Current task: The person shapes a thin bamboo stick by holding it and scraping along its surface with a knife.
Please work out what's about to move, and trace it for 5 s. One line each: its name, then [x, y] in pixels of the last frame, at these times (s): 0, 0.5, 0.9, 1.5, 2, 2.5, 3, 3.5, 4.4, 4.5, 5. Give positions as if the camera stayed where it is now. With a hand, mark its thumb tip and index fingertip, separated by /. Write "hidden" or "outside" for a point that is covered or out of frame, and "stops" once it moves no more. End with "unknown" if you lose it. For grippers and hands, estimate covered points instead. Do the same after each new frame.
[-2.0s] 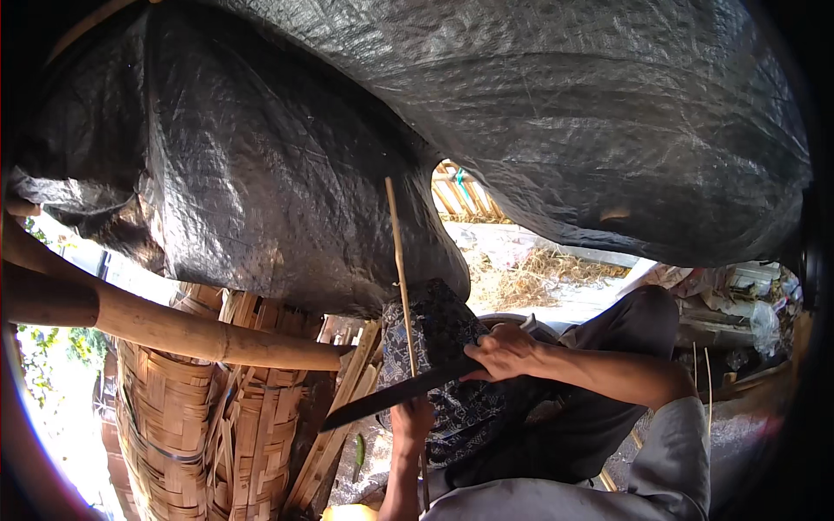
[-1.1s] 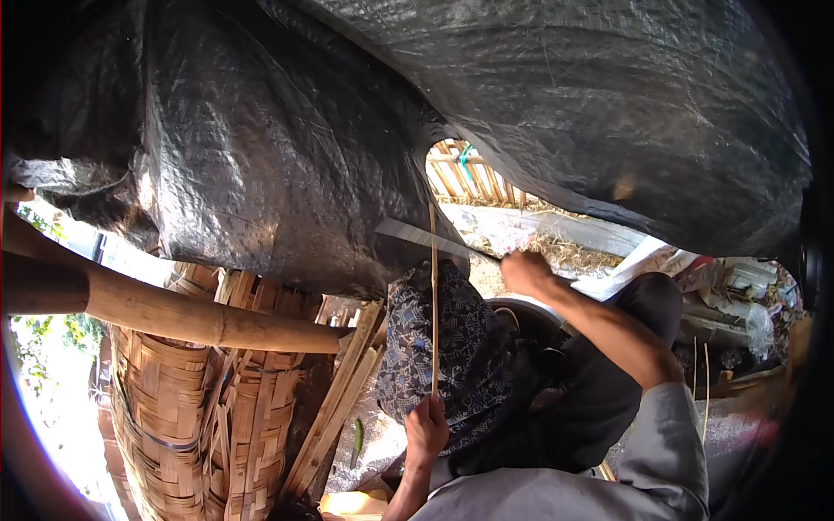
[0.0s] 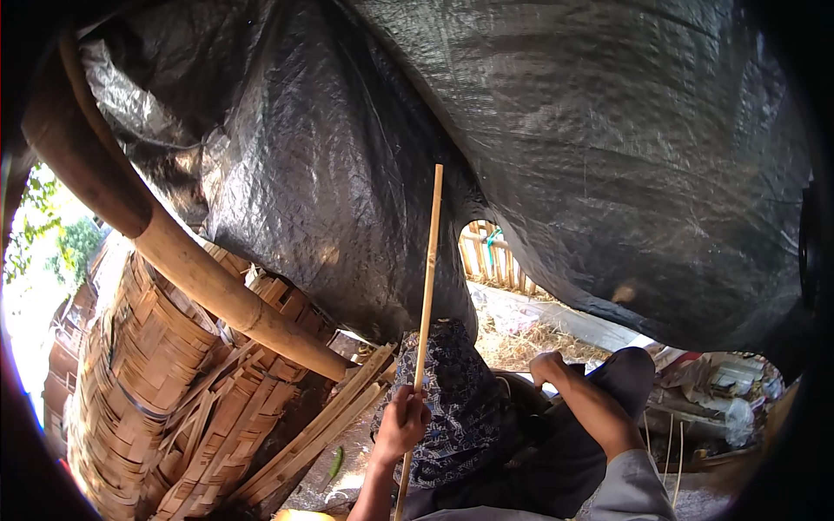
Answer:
thin bamboo stick: [424, 336] [443, 358] [461, 362] [446, 358] [454, 351] [453, 349] [452, 361] [450, 355] [458, 362] [457, 361] [466, 371]
long dark knife: [532, 378] [542, 379] [558, 337] [453, 367] [441, 363] [442, 362] [439, 338] [437, 375] [494, 274] [485, 284] [505, 314]
left hand: [421, 397]/[427, 399] [441, 403]/[437, 404] [448, 399]/[449, 403] [440, 388]/[445, 399] [447, 388]/[450, 394] [448, 391]/[451, 397] [450, 390]/[453, 396] [445, 393]/[449, 396] [453, 388]/[457, 392] [454, 388]/[458, 392] [465, 385]/[470, 392]
right hand: [536, 388]/[541, 377] [553, 396]/[562, 374] [558, 381]/[555, 381] [511, 364]/[531, 342] [487, 386]/[497, 364] [484, 369]/[492, 351] [486, 354]/[503, 351] [476, 373]/[492, 363] [518, 300]/[535, 318] [514, 311]/[529, 327] [529, 346]/[546, 343]

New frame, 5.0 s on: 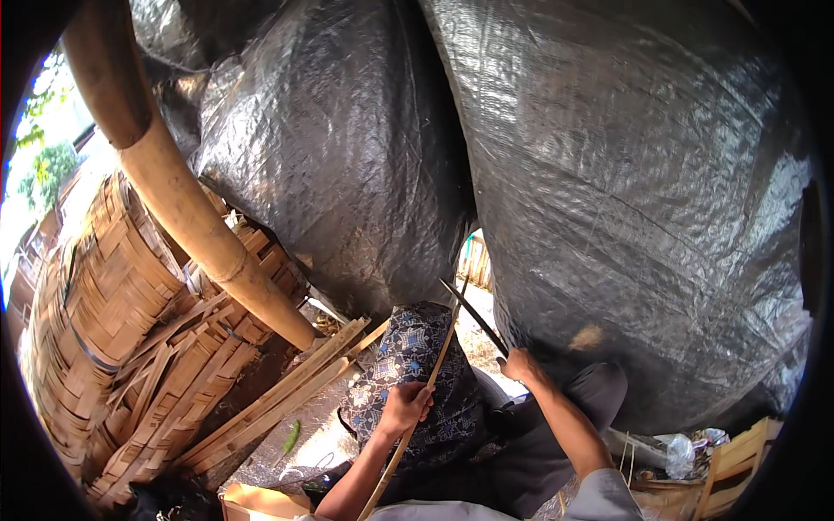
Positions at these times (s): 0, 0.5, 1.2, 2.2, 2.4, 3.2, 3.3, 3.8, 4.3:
thin bamboo stick: [434, 374] [436, 356] [424, 359] [434, 335] [434, 328] [431, 336] [427, 341] [426, 348] [425, 339]
long dark knife: [480, 320] [477, 268] [447, 317] [427, 295] [440, 299] [404, 380] [418, 314] [464, 261] [437, 314]
left hand: [430, 387]/[434, 394] [435, 376]/[434, 386] [425, 373]/[434, 369] [431, 376]/[435, 379] [425, 374]/[431, 378] [416, 384]/[427, 390] [417, 385]/[427, 392] [406, 395]/[418, 403] [411, 391]/[414, 387]
right hand: [496, 357]/[512, 359] [495, 330]/[506, 346] [484, 357]/[500, 340] [487, 322]/[511, 322] [492, 336]/[515, 339] [463, 378]/[486, 362] [475, 347]/[498, 341] [498, 304]/[519, 322] [484, 348]/[505, 346]

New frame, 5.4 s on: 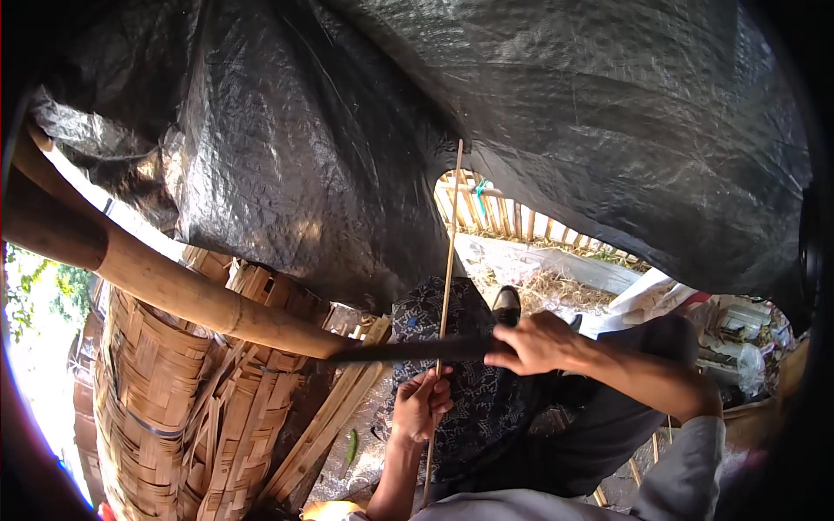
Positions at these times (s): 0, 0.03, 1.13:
long dark knife: [425, 350] [425, 366] [482, 268]
right hand: [490, 357]/[511, 339] [490, 368]/[510, 346] [527, 296]/[554, 307]

